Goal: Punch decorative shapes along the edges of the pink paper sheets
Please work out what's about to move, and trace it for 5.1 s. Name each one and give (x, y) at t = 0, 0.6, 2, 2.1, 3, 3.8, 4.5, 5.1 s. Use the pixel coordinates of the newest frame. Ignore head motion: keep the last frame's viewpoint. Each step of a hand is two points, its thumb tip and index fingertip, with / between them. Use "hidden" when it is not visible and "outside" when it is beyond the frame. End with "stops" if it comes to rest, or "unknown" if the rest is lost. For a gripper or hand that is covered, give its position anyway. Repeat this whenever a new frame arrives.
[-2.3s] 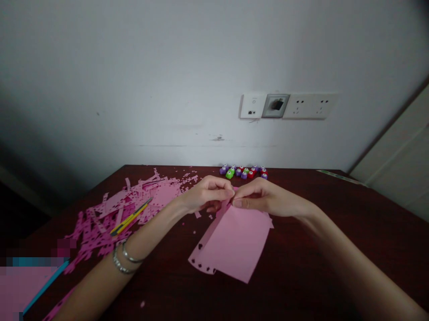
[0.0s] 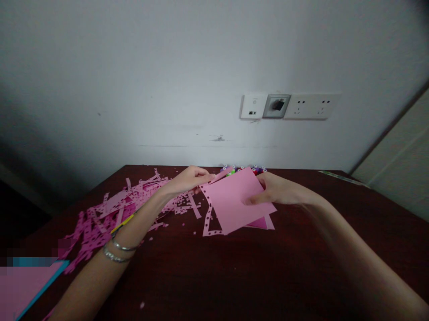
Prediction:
small light pink paper sheet: (238, 199) (240, 200) (251, 182) (253, 185) (247, 210) (251, 209) (262, 196) (254, 200)
punched pink paper border strip: (207, 198) (208, 200) (114, 254) stops
stack of dark and light pink sheets: (260, 223) (260, 223) (260, 223) (260, 223) (251, 212) (257, 212) (267, 195) (263, 195)
left hand: (215, 177)/(211, 186) (213, 182)/(201, 189) (134, 165)/(127, 170) (155, 159)/(153, 162) (243, 204)/(236, 190) (243, 197)/(244, 194) (243, 197)/(242, 180) (253, 198)/(250, 189)
right hand: (249, 203)/(245, 201) (249, 205)/(242, 200) (256, 186)/(253, 185) (257, 190)/(255, 188) (264, 217)/(268, 202) (266, 215)/(269, 191) (281, 204)/(275, 201) (270, 206)/(269, 198)

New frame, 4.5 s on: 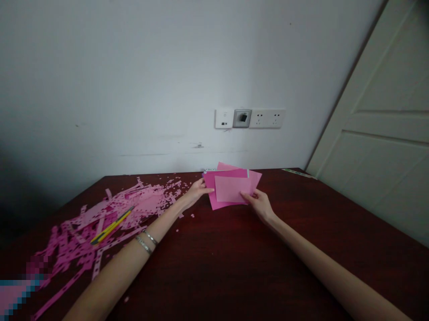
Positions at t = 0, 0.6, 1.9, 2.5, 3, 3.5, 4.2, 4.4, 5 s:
small light pink paper sheet: (232, 190) (226, 194) (226, 193) (226, 195) (225, 213) stops
stack of dark and light pink sheets: (230, 185) (228, 186) (226, 186) (225, 190) (224, 208) stops
left hand: (215, 190)/(215, 178) (222, 190)/(220, 184) (213, 193)/(212, 186) (212, 196)/(213, 189) (212, 214)/(211, 201) (211, 214)/(207, 209) (198, 181)/(199, 186) stops
right hand: (242, 193)/(241, 192) (235, 195)/(236, 190) (239, 196)/(239, 193) (241, 197)/(240, 194) (242, 212)/(239, 198) (241, 213)/(239, 208) (243, 193)/(244, 195) stops

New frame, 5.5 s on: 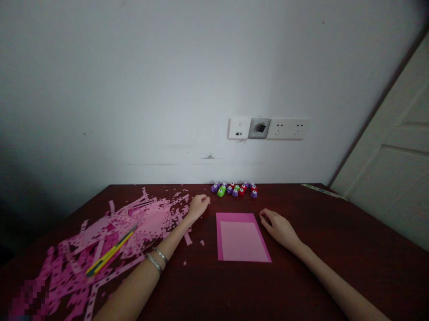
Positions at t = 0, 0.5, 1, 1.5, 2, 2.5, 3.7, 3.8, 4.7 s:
green craft punch: (221, 193) (221, 193) (221, 193) (221, 191) (221, 192) (226, 195) (232, 213) stops
left hand: (209, 198)/(209, 205) (210, 197)/(209, 204) (216, 194)/(219, 192) (218, 194)/(222, 193) (220, 196)/(222, 195) (227, 200)/(226, 199) (224, 227)/(221, 222) (224, 227)/(221, 223) (227, 218)/(226, 220)
right hand: (263, 218)/(261, 219) (261, 217)/(260, 218) (233, 199)/(232, 199) (223, 195)/(224, 194) (222, 195)/(223, 196) (229, 199)/(228, 199) (244, 226)/(245, 223) (244, 226)/(244, 222) (249, 218)/(249, 221)

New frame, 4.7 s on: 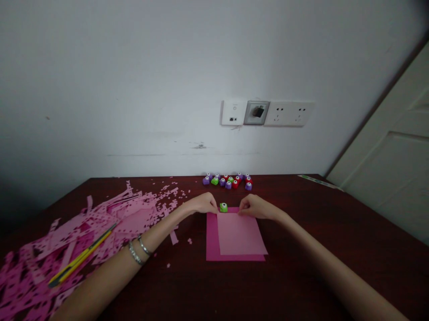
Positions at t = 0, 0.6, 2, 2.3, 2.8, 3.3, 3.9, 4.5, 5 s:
left hand: (218, 213)/(217, 215) (218, 212)/(217, 216) (217, 208)/(218, 211) (217, 207)/(218, 211) (217, 207)/(218, 211) (217, 206)/(218, 210) (223, 191)/(215, 202) (231, 203)/(218, 208) (233, 203)/(215, 209)
right hand: (241, 213)/(241, 215) (242, 211)/(242, 214) (241, 207)/(242, 211) (242, 207)/(242, 210) (241, 206)/(242, 210) (241, 206)/(242, 209) (226, 198)/(238, 208) (221, 207)/(231, 212) (219, 209)/(231, 210)

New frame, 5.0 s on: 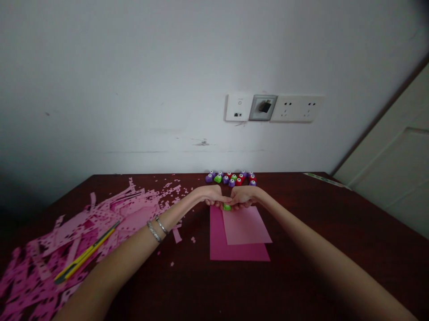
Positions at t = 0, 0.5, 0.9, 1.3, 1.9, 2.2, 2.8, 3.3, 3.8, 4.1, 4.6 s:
small light pink paper sheet: (245, 225) (245, 225) (245, 225) (247, 227) (242, 226) (239, 231) (235, 229) stops
green craft punch: (227, 207) (227, 207) (227, 207) (226, 207) (226, 206) (239, 201) (284, 207) stops
left hand: (237, 202)/(219, 207) (235, 202)/(219, 208) (233, 219)/(230, 220) (234, 260)/(238, 237) (226, 266)/(233, 239) (221, 269)/(229, 242) (218, 266)/(226, 242) (210, 204)/(214, 198) (206, 183)/(204, 182) (211, 181)/(208, 181) (210, 180)/(208, 181)
right hand: (222, 208)/(235, 209) (225, 208)/(236, 209) (226, 200)/(237, 208) (231, 210)/(228, 200) (229, 208)/(226, 206) (241, 204)/(239, 199) (287, 211)/(282, 206) (282, 199)/(275, 191) (231, 195)/(229, 197) stops

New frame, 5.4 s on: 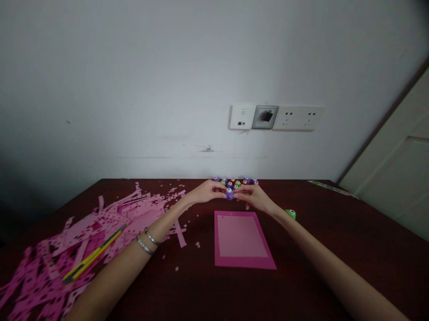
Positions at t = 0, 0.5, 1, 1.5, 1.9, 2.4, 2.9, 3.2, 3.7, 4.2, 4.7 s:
purple craft punch: (229, 193) (230, 194) (228, 203) (226, 209) stops
left hand: (227, 198)/(230, 195) (227, 197)/(229, 192) (226, 206)/(228, 202) (226, 213)/(225, 210) (225, 214)/(225, 212) (221, 219)/(219, 218) (221, 220)/(218, 219) (221, 221)/(218, 220) (219, 218)/(217, 219) (219, 215)/(218, 217) (219, 213)/(218, 215)
right hand: (234, 196)/(232, 195) (234, 198)/(229, 192) (231, 208)/(229, 203) (229, 212)/(227, 209) (230, 215)/(228, 210) (240, 215)/(239, 214) (242, 220)/(241, 218) (242, 219)/(242, 221) (242, 215)/(240, 218) (243, 212)/(241, 217) (242, 210)/(241, 215)

